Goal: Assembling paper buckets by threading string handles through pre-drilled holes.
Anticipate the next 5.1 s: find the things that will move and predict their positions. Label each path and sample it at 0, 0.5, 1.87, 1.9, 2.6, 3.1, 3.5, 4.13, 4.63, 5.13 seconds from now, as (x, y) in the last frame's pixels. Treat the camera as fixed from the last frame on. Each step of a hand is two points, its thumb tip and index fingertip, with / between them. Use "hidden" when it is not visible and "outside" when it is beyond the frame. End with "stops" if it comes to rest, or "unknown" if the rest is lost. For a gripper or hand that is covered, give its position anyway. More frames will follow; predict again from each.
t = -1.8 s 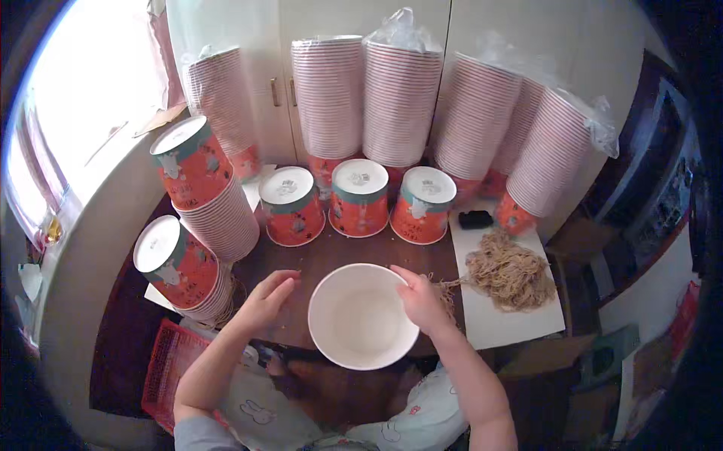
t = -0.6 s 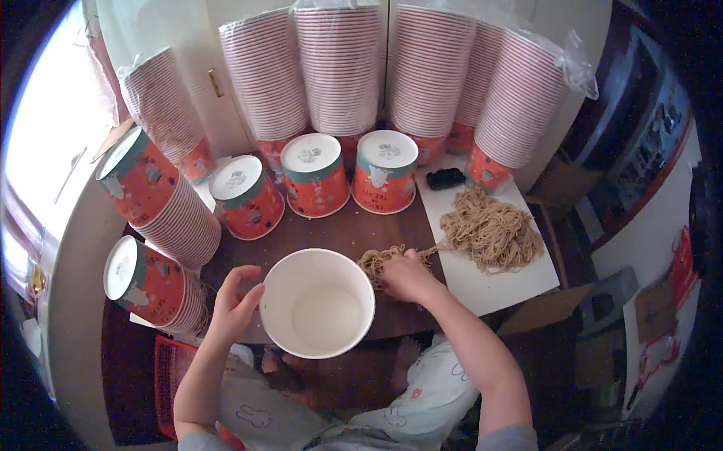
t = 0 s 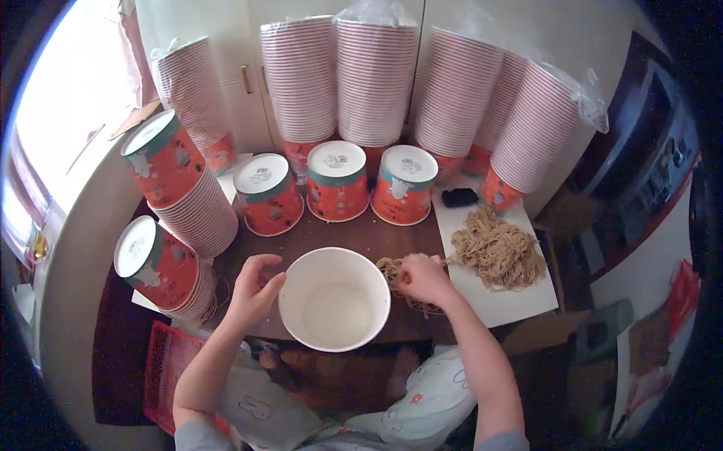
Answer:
piece of jute string: hidden (428, 188) (310, 294) (306, 293) (303, 298) (316, 313) (311, 296) (301, 295) (297, 301) (292, 299)
left hand: (282, 277)/(277, 259) (300, 277)/(294, 261) (306, 300)/(311, 299) (306, 301)/(310, 299) (290, 294)/(303, 294) (270, 276)/(293, 284) (277, 280)/(289, 289) (288, 291)/(296, 305) (295, 306)/(292, 309) (286, 301)/(281, 294)
right hand: (400, 282)/(404, 279) (450, 122)/(447, 124) (304, 277)/(309, 266) (298, 292)/(303, 276) (299, 294)/(301, 285) (296, 293)/(291, 275) (307, 293)/(309, 289) (302, 294)/(301, 288) (301, 297)/(301, 293) (293, 298)/(294, 290)

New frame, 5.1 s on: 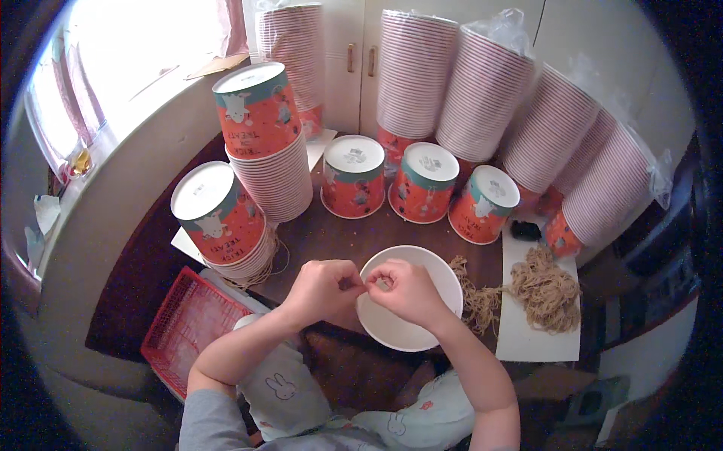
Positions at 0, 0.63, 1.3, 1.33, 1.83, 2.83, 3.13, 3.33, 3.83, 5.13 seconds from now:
piece of jute string: (367, 288) (363, 276) (359, 278) (359, 278) (342, 274) (406, 262) (449, 240) (448, 243) (371, 278) (361, 275)
left hand: (360, 287)/(357, 280) (354, 282)/(362, 271) (354, 284)/(354, 277) (353, 284)/(353, 277) (302, 226)/(301, 235) (367, 278)/(367, 276) (366, 277)/(365, 277) (367, 277)/(367, 278) (364, 275)/(366, 279) (355, 274)/(352, 268)
right hand: (370, 287)/(371, 279) (370, 284)/(371, 279) (366, 283)/(369, 278) (366, 283)/(369, 278) (383, 285)/(386, 278) (438, 241)/(435, 233) (510, 205)/(506, 200) (488, 214)/(484, 209) (371, 285)/(374, 280) (366, 283)/(367, 280)

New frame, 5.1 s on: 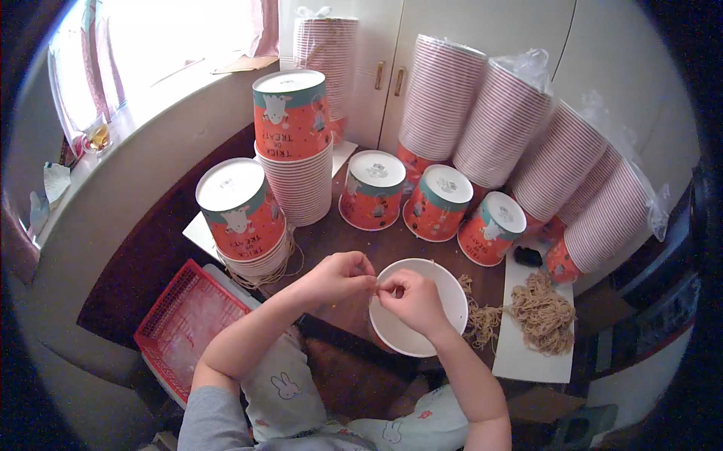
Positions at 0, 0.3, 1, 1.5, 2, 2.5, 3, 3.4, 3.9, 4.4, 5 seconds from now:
left hand: (371, 281)/(368, 275) (364, 304)/(362, 294) (365, 286)/(369, 279) (370, 287)/(371, 282) (371, 286)/(375, 292) (372, 285)/(376, 291) (373, 287)/(379, 290) (373, 294)/(381, 287) (375, 288)/(381, 271) (373, 280)/(373, 267) (375, 286)/(378, 274)

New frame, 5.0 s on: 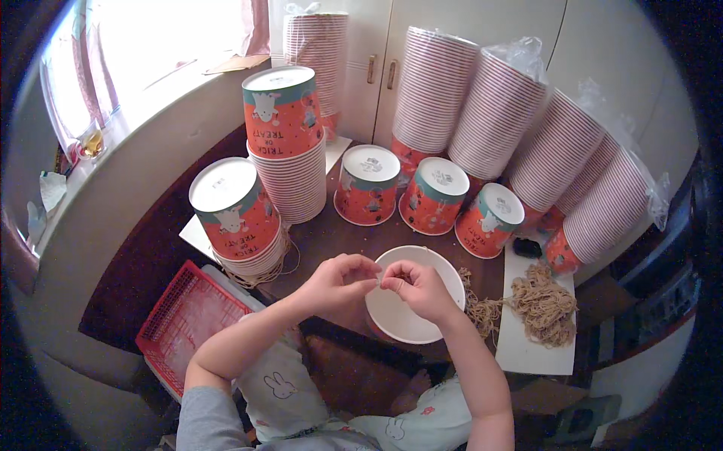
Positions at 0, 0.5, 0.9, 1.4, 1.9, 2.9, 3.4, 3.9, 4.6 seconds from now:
orange paper bucket with white interior: (415, 295) (409, 295) (406, 294) (405, 295) (403, 296) (394, 312) (390, 322) (389, 341) (381, 355)
piece of jute string: (380, 280) (381, 280) (381, 284) (377, 280) (370, 289) (351, 386) (351, 394) (344, 410) (340, 414)
left hand: (372, 281)/(376, 270) (375, 281)/(373, 275) (372, 279)/(368, 276) (368, 288)/(373, 273) (357, 293)/(358, 284) (344, 365)/(357, 368) (354, 391)/(364, 395) (341, 406)/(352, 409) (344, 397)/(352, 401)
right hand: (384, 281)/(384, 282) (384, 280)/(383, 281) (384, 284)/(385, 286) (389, 275)/(384, 268) (377, 285)/(374, 280) (339, 441)/(330, 434) (337, 449)/(330, 443) outside outside

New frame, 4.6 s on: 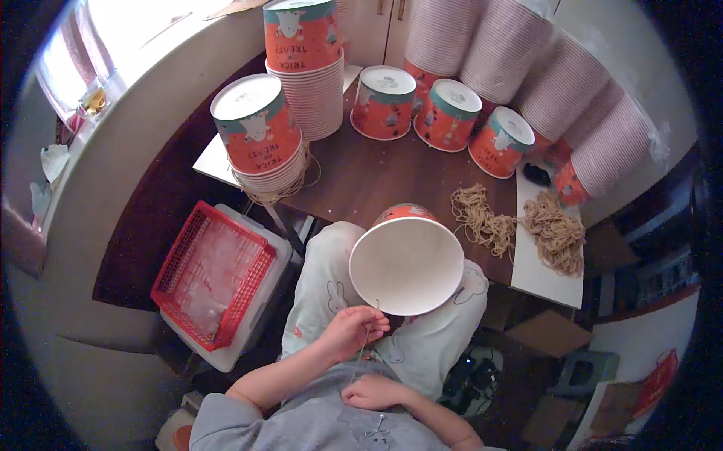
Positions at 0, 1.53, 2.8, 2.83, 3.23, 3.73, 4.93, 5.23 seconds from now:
orange paper bucket with white interior: (407, 264) (405, 307) (398, 310) (398, 310) (398, 309) (397, 309) (397, 311) (405, 309)
piece of jute string: (367, 331) (380, 295) (437, 329) (437, 329) (410, 324) (418, 326) (419, 326) (431, 320)
left hand: (371, 311)/(379, 314) (360, 294)/(360, 281) (357, 324)/(350, 320) (353, 321)/(346, 318) (344, 322)/(340, 313) (341, 294)/(339, 285) (333, 294)/(332, 286) (311, 314)/(310, 314)
right hand: (348, 400)/(349, 400) (406, 297)/(404, 293) (388, 311)/(385, 298) (385, 313)/(383, 295) (354, 319)/(353, 308) (364, 296)/(366, 296) (356, 342)/(368, 315) (381, 355)/(374, 330)

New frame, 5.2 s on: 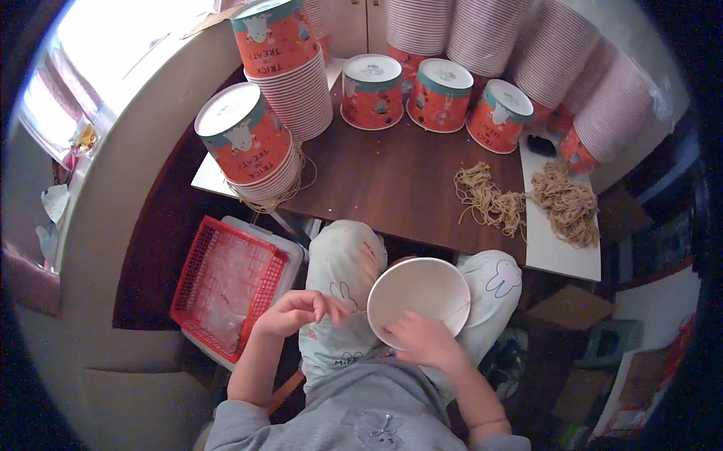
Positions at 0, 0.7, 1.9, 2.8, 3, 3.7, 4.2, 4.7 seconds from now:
piece of jute string: (443, 315) (455, 295) (419, 299) stops
left hand: (320, 321)/(319, 321) (372, 312)/(375, 309) (366, 313)/(362, 303) (357, 312)/(357, 302) (357, 308)/(358, 301) (365, 315)/(371, 303) (364, 310)/(364, 303) (361, 306)/(361, 300)
right hand: (398, 352)/(389, 327) (393, 304)/(395, 298) (374, 319)/(377, 310) (377, 312)/(381, 309) stops

